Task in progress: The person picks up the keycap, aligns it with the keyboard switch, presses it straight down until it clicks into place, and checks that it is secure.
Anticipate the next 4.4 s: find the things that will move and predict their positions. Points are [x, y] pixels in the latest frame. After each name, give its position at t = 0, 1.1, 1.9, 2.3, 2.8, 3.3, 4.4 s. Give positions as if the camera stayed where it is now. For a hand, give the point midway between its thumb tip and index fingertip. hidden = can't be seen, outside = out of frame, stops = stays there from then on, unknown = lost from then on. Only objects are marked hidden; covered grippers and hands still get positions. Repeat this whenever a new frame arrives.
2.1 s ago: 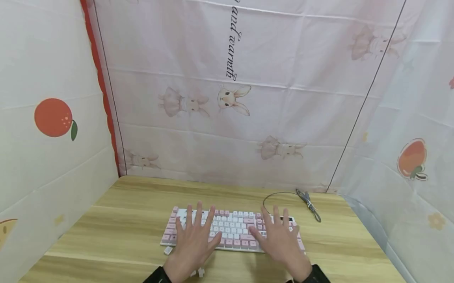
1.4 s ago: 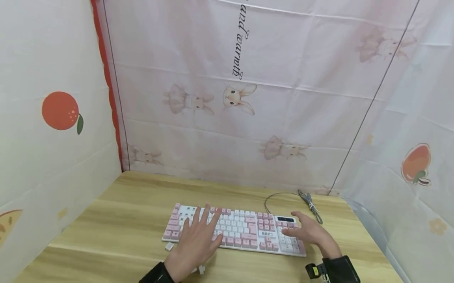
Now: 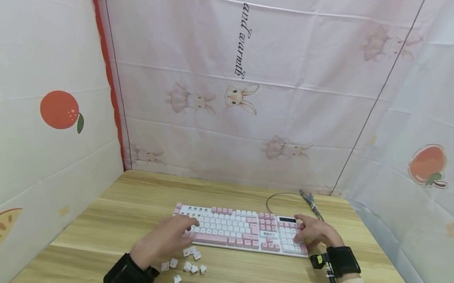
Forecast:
white keycap: [174, 263] [172, 265] [177, 238] [174, 235] [178, 229] stops
left hand: [193, 231] [175, 259] [177, 246] [177, 240] [181, 235] stops

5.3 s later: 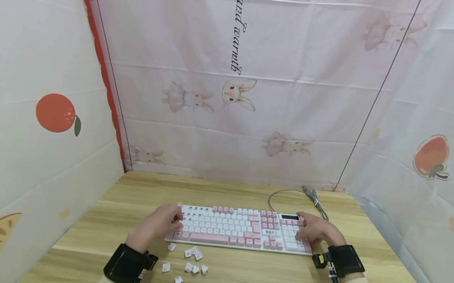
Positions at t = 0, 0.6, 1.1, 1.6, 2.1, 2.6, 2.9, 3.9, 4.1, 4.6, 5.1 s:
white keycap: [178, 221] [182, 216] [186, 212] [186, 212] [186, 213] [185, 215] [186, 216] hidden hidden hidden hidden
left hand: [180, 224] [186, 218] [187, 214] [186, 214] [186, 214] stops

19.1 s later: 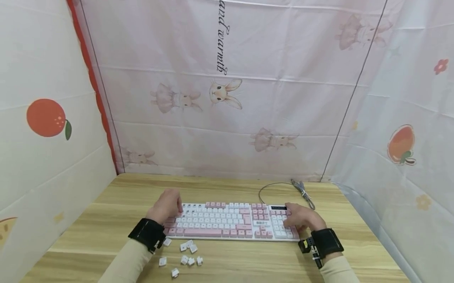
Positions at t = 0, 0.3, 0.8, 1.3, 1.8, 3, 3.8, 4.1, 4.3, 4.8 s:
left hand: [177, 212] [176, 213] [176, 215] [178, 213] [184, 210] [181, 245] [181, 248] [180, 246] [179, 243] [181, 241]

